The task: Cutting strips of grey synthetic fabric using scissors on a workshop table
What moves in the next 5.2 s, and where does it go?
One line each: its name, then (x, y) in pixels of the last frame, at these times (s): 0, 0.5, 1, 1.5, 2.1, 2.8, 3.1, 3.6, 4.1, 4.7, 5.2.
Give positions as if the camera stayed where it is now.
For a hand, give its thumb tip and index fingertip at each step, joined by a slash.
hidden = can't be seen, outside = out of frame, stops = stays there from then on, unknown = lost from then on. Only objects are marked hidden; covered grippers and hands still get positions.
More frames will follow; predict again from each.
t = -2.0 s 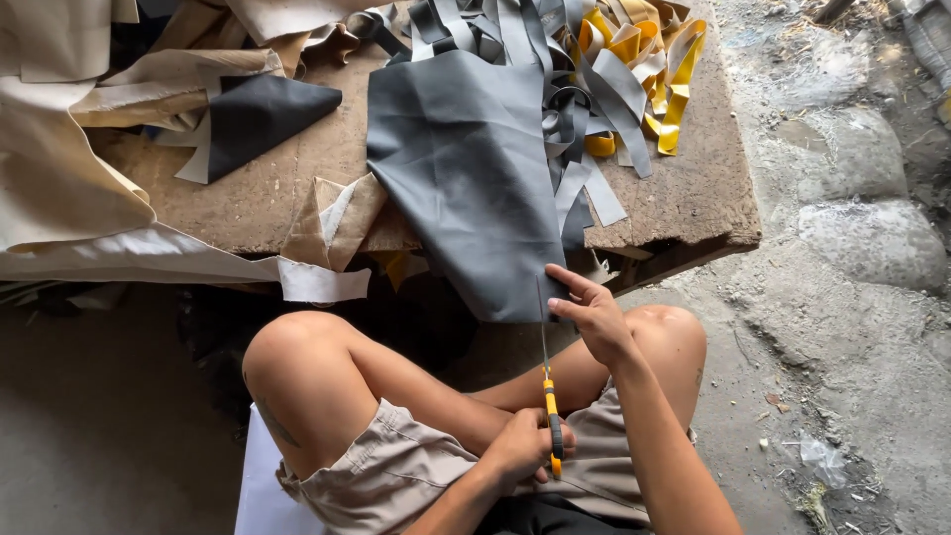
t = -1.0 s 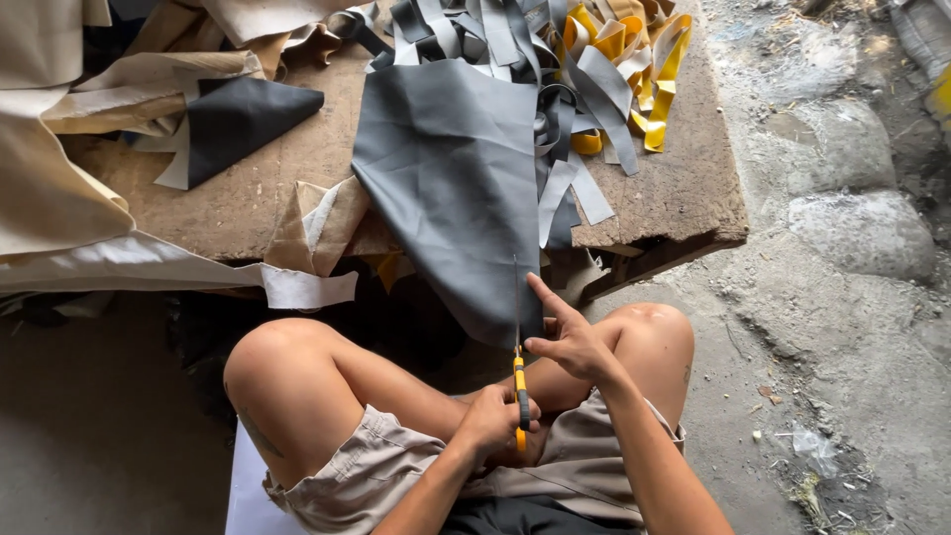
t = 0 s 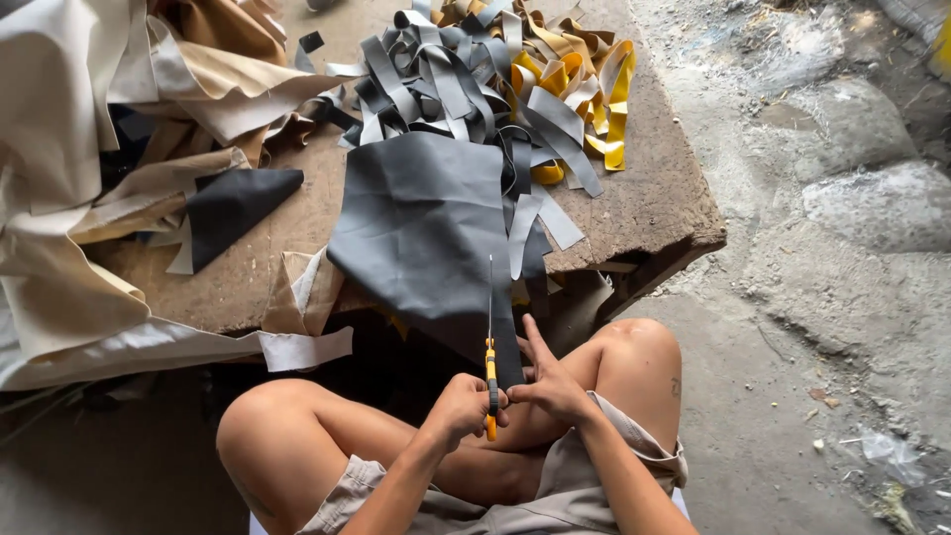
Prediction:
yellow-handled scissors: (490, 363) (503, 361) (492, 332) (496, 290) (491, 222) (480, 151) (450, 272) (418, 266) (426, 257) (472, 404) (502, 437)
grey synthetic fabric sheet: (425, 241) (431, 234) (430, 232) (427, 227) (428, 221) (433, 238) (418, 227) (418, 227) (418, 227) (422, 229) (413, 233)
grey fabric strip: hidden hidden hidden hidden (498, 278) (510, 268) (514, 257) (519, 228) (500, 108) stops
left hand: (504, 399)/(506, 408) (521, 396)/(519, 404) (513, 365)/(510, 374) (512, 322)/(510, 333) (497, 245)/(502, 251) (488, 174)/(495, 178) (459, 314)/(462, 318) (442, 296)/(441, 306) (446, 292)/(445, 300) (498, 461)/(512, 448) (528, 482)/(529, 479)
right hand: (505, 389)/(524, 317) (490, 340)/(501, 347) (493, 345)/(498, 358) (495, 342)/(497, 354) (501, 345)/(498, 355) (509, 341)/(507, 350) (511, 337)/(507, 338) (511, 292)/(518, 297) (515, 240)/(547, 222) (505, 295)/(510, 282) (493, 331)/(484, 294)

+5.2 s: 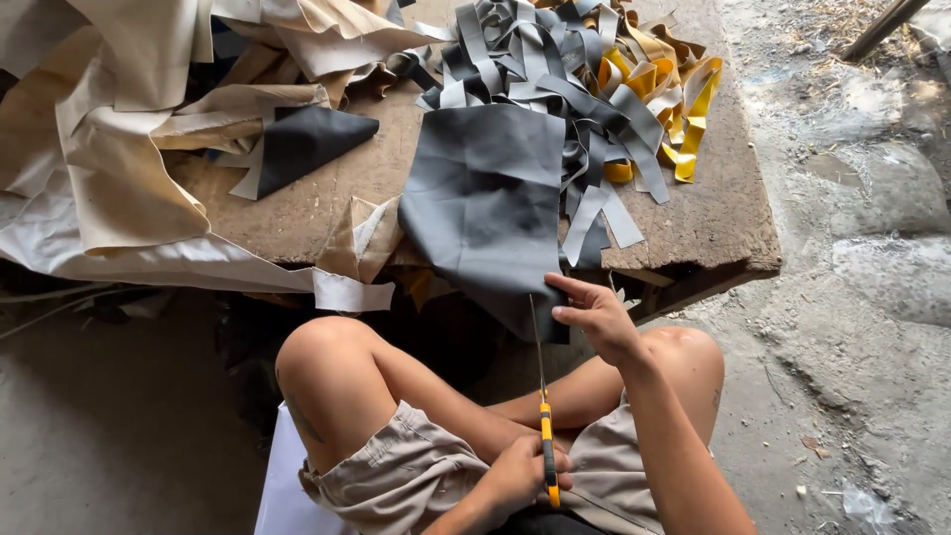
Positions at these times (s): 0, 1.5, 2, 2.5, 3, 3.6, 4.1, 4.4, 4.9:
yellow-handled scissors: (545, 416) (543, 425) (550, 422) (535, 391) (543, 322) (553, 249) (559, 193) (562, 162) (550, 139)
grey synthetic fabric sheet: (487, 205) (492, 213) (494, 210) (494, 216) (492, 216) (496, 212) (502, 212) (506, 209) (498, 219)
grey fabric strip: hidden hidden hidden hidden hidden (541, 294) (541, 275) (546, 263) (549, 263)
left hand: (567, 462)/(566, 461) (560, 469)/(552, 475) (567, 463)/(563, 469) (546, 428)/(547, 436) (551, 360)/(552, 376) (561, 280)/(561, 287) (566, 216)/(566, 225) (568, 183)/(565, 194) (552, 169)/(558, 171)
right hand: (553, 314)/(547, 277) (547, 342)/(538, 340) (556, 344)/(558, 354) (547, 352)/(536, 351) (549, 357)/(538, 348) (555, 358)/(538, 352) (557, 357)/(538, 351) (560, 358)/(542, 353) (558, 357)/(547, 346)

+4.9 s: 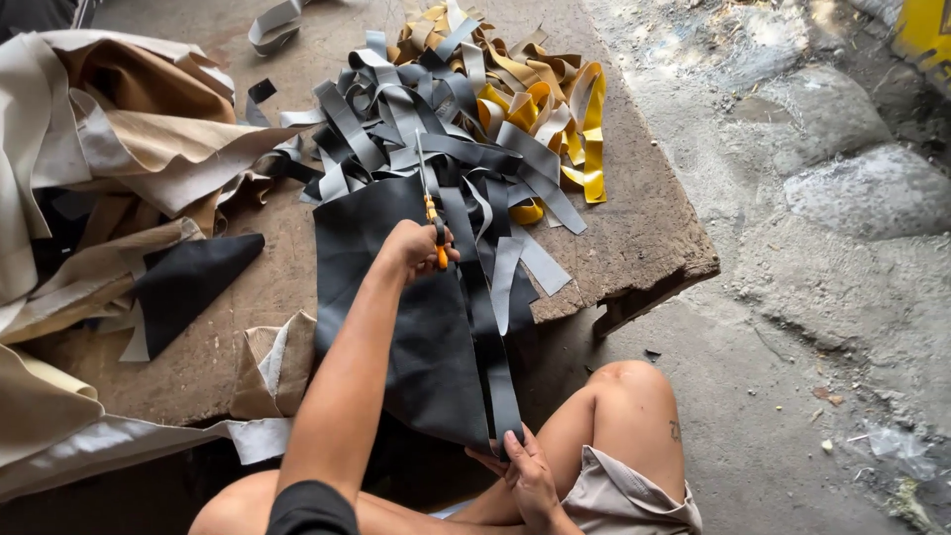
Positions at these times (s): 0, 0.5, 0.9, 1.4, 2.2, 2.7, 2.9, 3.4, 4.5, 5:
yellow-handled scissors: (431, 211) (380, 383) (360, 347) (355, 337) (454, 520) outside outside outside outside (486, 526)
grey synthetic fabric sheet: (401, 309) (383, 300) (383, 300) (383, 300) (369, 308) (372, 321) (371, 323) (371, 332) (379, 321) (381, 323)
grey fabric strip: (484, 320) (492, 303) (508, 214) (549, 213) stops
left hand: (443, 240)/(450, 241) (394, 417)/(397, 435) (380, 375)/(390, 396) (374, 365)/(387, 381) outside outside outside outside outside outside
right hand: (508, 435)/(495, 424) (488, 416)/(483, 412) (468, 236)/(470, 217) (466, 390)/(504, 364) (476, 409)/(454, 394) (467, 428)/(450, 378) (471, 442)/(455, 385) (476, 458)/(458, 386) (492, 425)/(494, 436) (490, 434)/(489, 443)

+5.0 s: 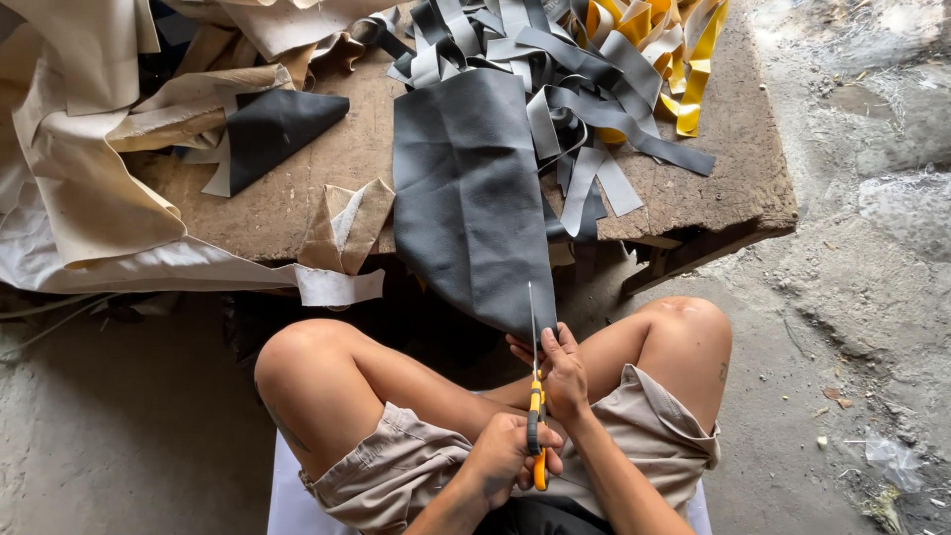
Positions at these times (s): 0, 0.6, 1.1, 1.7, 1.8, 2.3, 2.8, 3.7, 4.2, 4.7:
yellow-handled scissors: (536, 397) (525, 340) (531, 285) (530, 220) (529, 207) (528, 157) (525, 119) (451, 224) (467, 217) (453, 218)
grey synthetic fabric sheet: (473, 199) (469, 208) (474, 205) (485, 198) (484, 193) (486, 193) (481, 201) (455, 176) stops
grey fabric strip: hidden hidden (542, 265) (539, 257) (542, 246) (541, 232) (536, 230) (545, 225) (599, 160) hidden
left hand: (557, 438)/(553, 449) (544, 376)/(542, 390) (543, 320)/(543, 328) (536, 249)/(540, 254) (535, 235)/(538, 237) (537, 181)/(539, 186) (525, 146)/(537, 148) (458, 262)/(464, 275) (466, 246)/(475, 248) (453, 240)/(465, 251)
right hand: (545, 330)/(542, 338) (545, 345)/(535, 347) (550, 349)/(539, 347) (552, 354)/(536, 354) (553, 356)/(538, 359) (556, 353)/(535, 349) (557, 353)/(537, 345) (545, 318)/(543, 315) (614, 169)/(622, 168) unknown

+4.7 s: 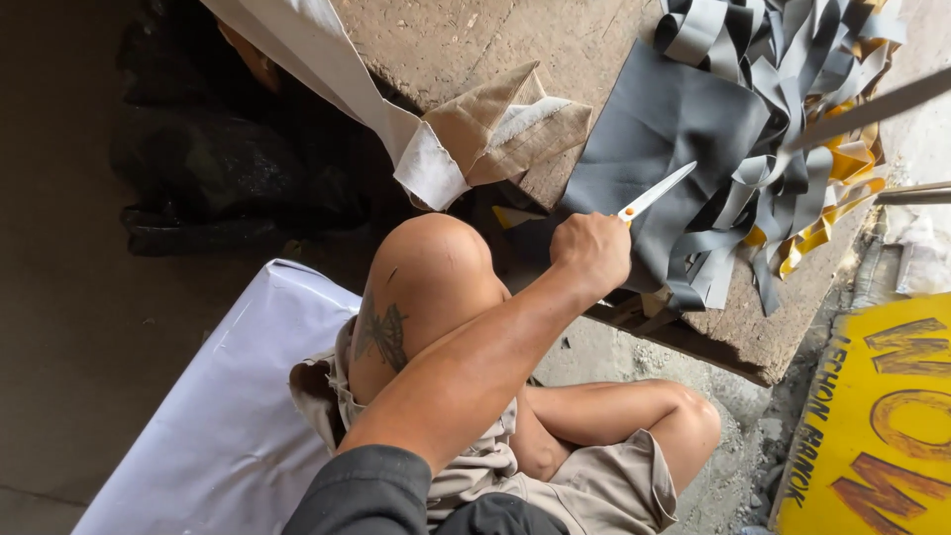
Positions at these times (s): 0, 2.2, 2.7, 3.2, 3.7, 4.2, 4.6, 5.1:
yellow-handled scissors: (627, 214) hidden hidden hidden (659, 288) (606, 351) (588, 375) (582, 347)
grey synthetic fabric sheet: (661, 160) (764, 180) (752, 218) (752, 218) (752, 218) (752, 218) (752, 218) (717, 198)

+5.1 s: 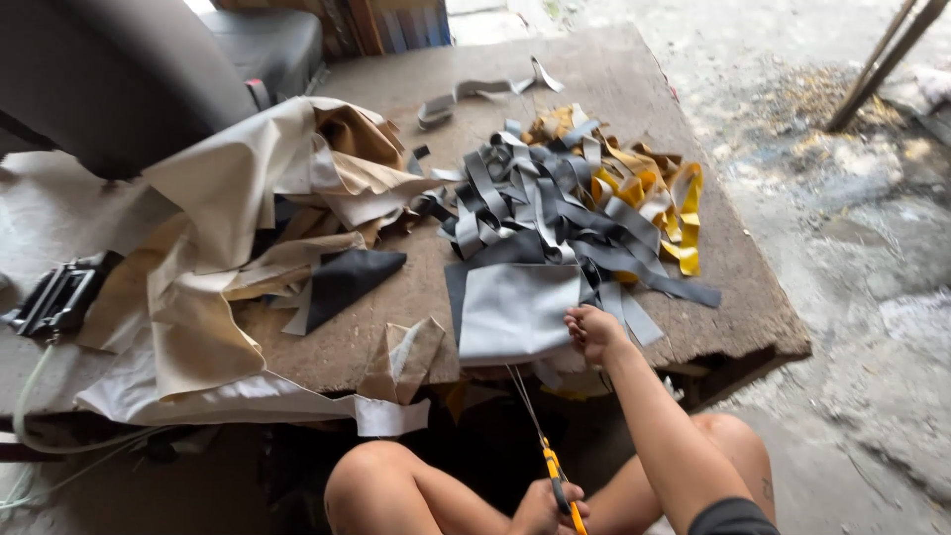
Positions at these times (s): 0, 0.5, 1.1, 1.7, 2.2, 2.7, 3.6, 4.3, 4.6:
yellow-handled scissors: (551, 461) (566, 458) (555, 449) (582, 482) (579, 496) (583, 503) (577, 516) (574, 506) (566, 484)
grey synthetic fabric sheet: (517, 309) (511, 303) (506, 241) (530, 308) (534, 327) (541, 333) (517, 342) (516, 349) (517, 352)
left hand: (578, 491)/(581, 495) (594, 486)/(594, 497) (580, 482)/(583, 478) (601, 527)/(596, 529) (599, 534)/outside outside outside outside (583, 518)/(587, 528)
right hand: (567, 308)/(571, 315) (554, 305)/(563, 290) (526, 181)/(527, 162) (585, 373)/(580, 340) (595, 407)/(578, 365) (585, 423)/(582, 377) (575, 471)/(574, 397) (575, 460)/(572, 392) (574, 472)/(571, 400)

